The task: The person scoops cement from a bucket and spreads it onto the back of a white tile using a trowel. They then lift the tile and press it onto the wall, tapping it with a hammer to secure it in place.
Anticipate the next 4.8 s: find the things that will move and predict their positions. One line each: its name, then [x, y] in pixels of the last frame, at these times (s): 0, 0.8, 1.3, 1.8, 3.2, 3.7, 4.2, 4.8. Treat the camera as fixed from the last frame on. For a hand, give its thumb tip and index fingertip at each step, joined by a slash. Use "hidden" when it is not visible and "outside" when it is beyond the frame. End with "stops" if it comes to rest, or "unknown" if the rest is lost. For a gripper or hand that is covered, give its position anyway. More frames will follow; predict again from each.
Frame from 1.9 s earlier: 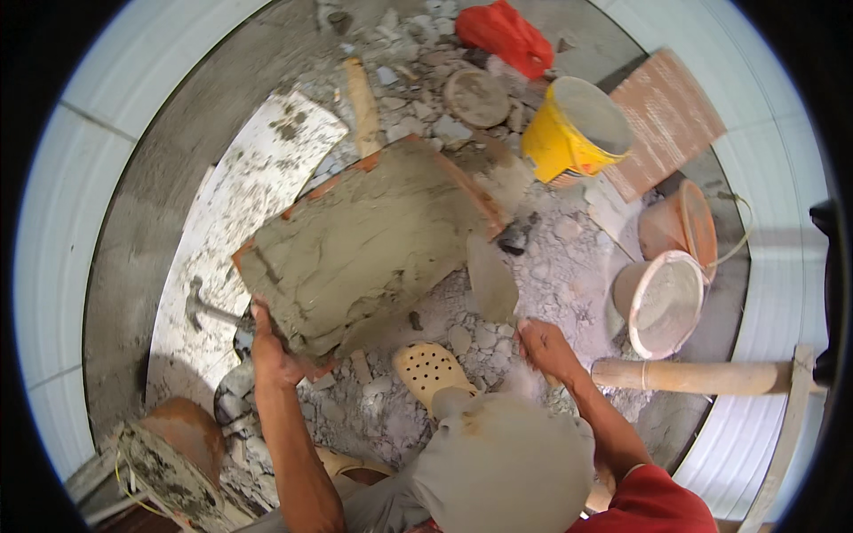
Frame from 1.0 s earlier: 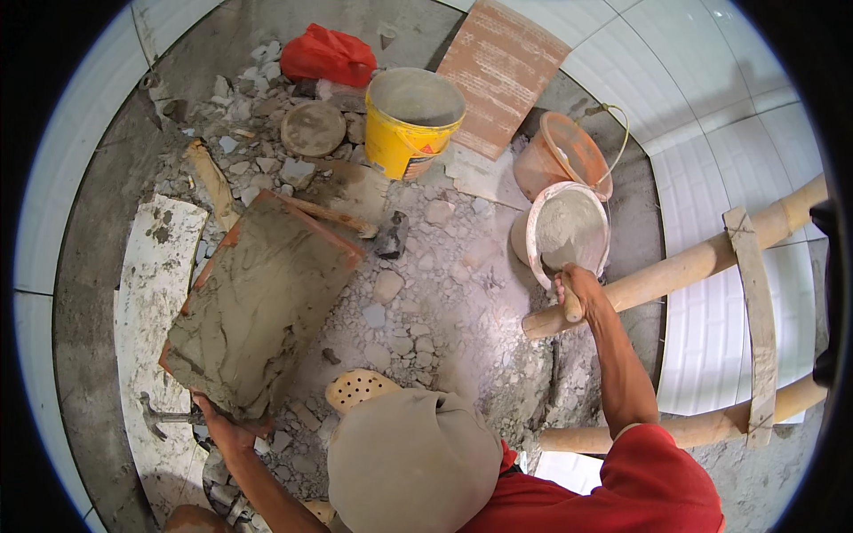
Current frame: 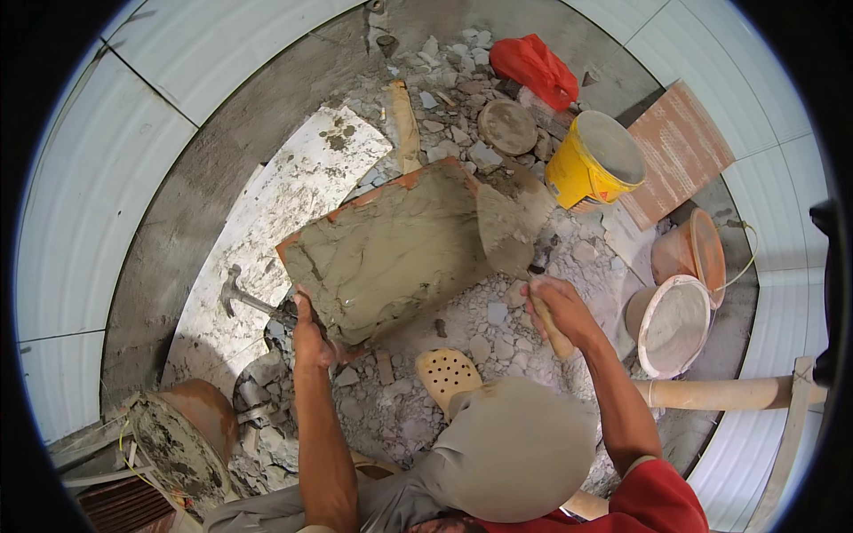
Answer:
pointed trowel with wooden handle: [514, 256] [481, 231] [489, 212] [518, 254] [393, 272] [397, 296] [391, 304] [410, 198]
right hand: [537, 283]/[527, 297] [503, 251]/[506, 268] [512, 229]/[523, 247] [539, 276]/[546, 291] [423, 284]/[447, 283] [436, 315]/[462, 313] [421, 332]/[444, 325] [450, 205]/[453, 191]

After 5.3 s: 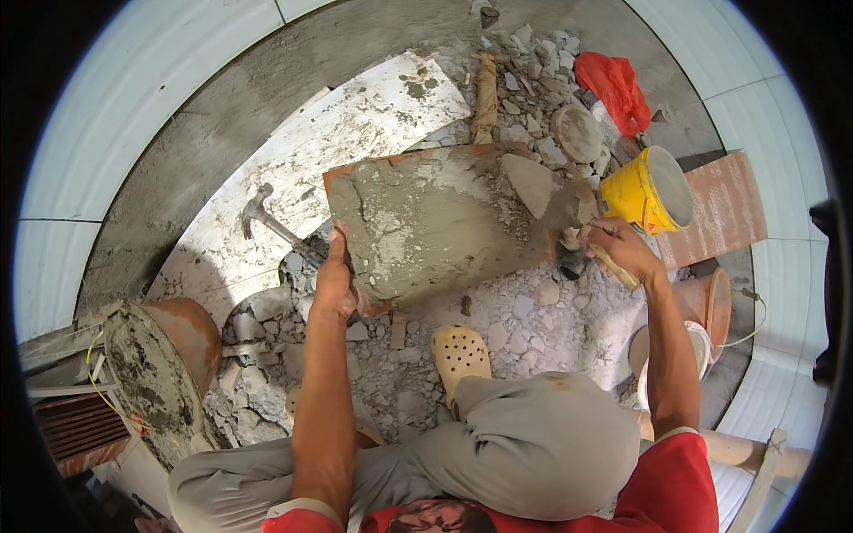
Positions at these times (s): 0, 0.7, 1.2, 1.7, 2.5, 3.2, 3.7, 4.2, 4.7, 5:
pointed trowel with wooden handle: [553, 211] [565, 253] [694, 365] [655, 380] [572, 261] [536, 264] [508, 249] [461, 218] [500, 204] [521, 210]
right hand: [586, 235]/[589, 247] [583, 284]/[592, 286] [681, 372]/[670, 376] [656, 388]/[644, 396] [589, 292]/[579, 302] [562, 298]/[563, 313] [548, 266]/[551, 256] [504, 244]/[512, 249] [529, 227]/[538, 248] [546, 243]/[555, 251]

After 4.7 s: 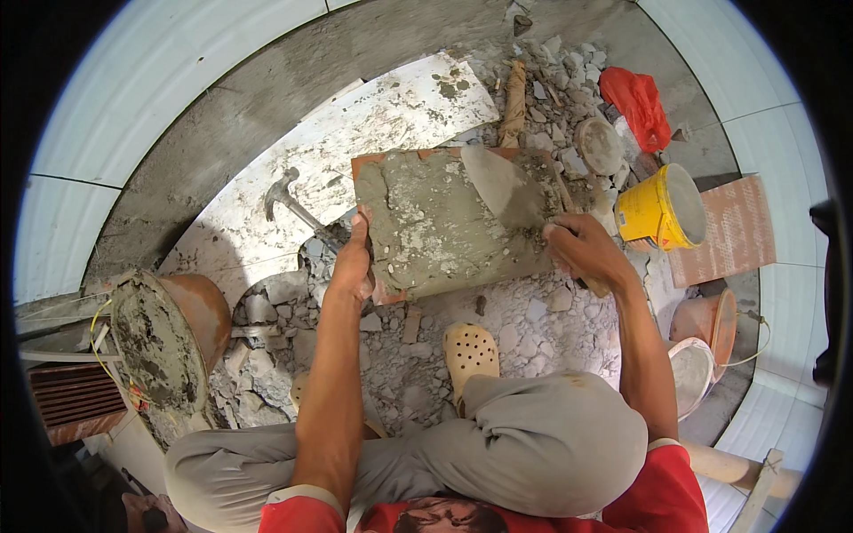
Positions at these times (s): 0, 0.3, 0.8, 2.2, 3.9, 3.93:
pointed trowel with wooden handle: [524, 207] [544, 215] [628, 264] [626, 322] [553, 271] [553, 266]
right hand: [551, 232]/[557, 252] [565, 248]/[572, 257] [635, 306]/[634, 309] [634, 358]/[618, 360] [579, 304]/[580, 308] [581, 299]/[584, 300]

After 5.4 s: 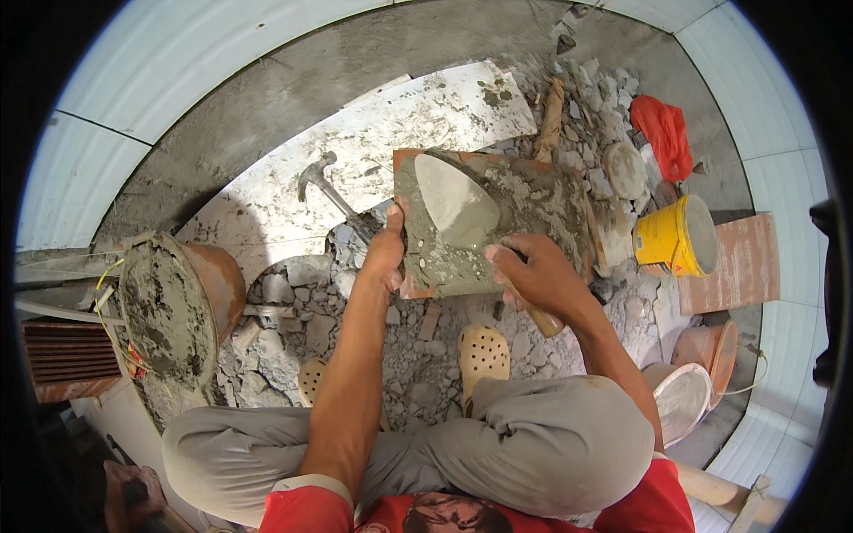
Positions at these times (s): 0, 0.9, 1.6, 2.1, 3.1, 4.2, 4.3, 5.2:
pointed trowel with wooden handle: [475, 227] [447, 295] [462, 256] [558, 187] [567, 241] [666, 423] [666, 423] hidden
left hand: [403, 211]/[418, 212] [397, 211]/[413, 212] [395, 212]/[411, 213] [393, 215]/[410, 215] [392, 216]/[409, 216] [381, 209]/[406, 216] [379, 210]/[405, 218] unknown
right hand: [496, 251]/[504, 275] [499, 312]/[478, 335] [506, 258]/[483, 283] [563, 268]/[580, 248] [557, 302]/[574, 285] [616, 281]/[611, 275] [592, 247]/[587, 247] unknown

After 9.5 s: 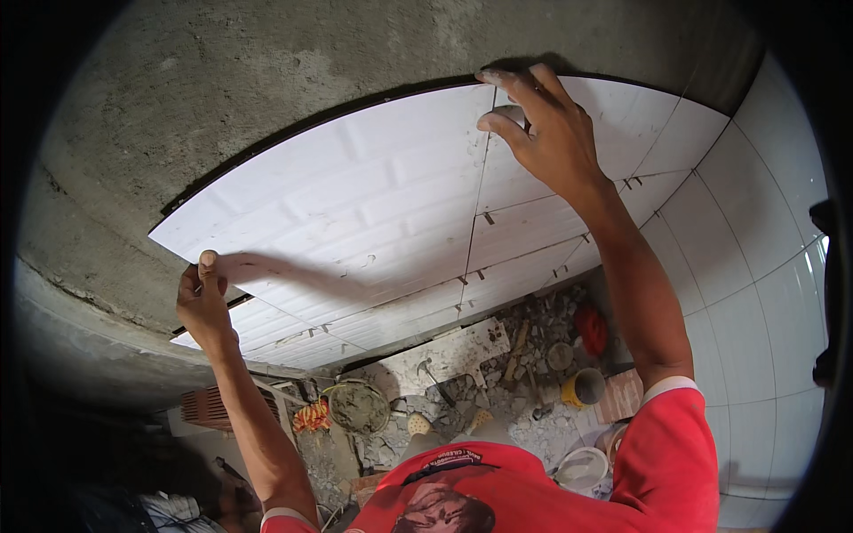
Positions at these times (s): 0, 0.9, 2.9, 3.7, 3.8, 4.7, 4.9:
white tile with cement-coated back: [340, 197] [340, 189] [338, 166] [305, 164] stops
rubber mallet with wooden handle: hidden hidden [535, 410] [536, 239] [536, 213] [466, 211] [455, 228]
left hand: [211, 255]/[210, 266] [293, 242]/[203, 258] [242, 228]/[244, 195] [351, 231]/[321, 181] [354, 229]/[322, 180] [351, 226]/[316, 179] [350, 226]/[310, 176]
right hand: [489, 122]/[491, 79] [474, 121]/[504, 76] [532, 414]/[532, 423] [588, 265]/[609, 245] [591, 248]/[622, 226] [471, 290]/[573, 247] [452, 309]/[541, 247]

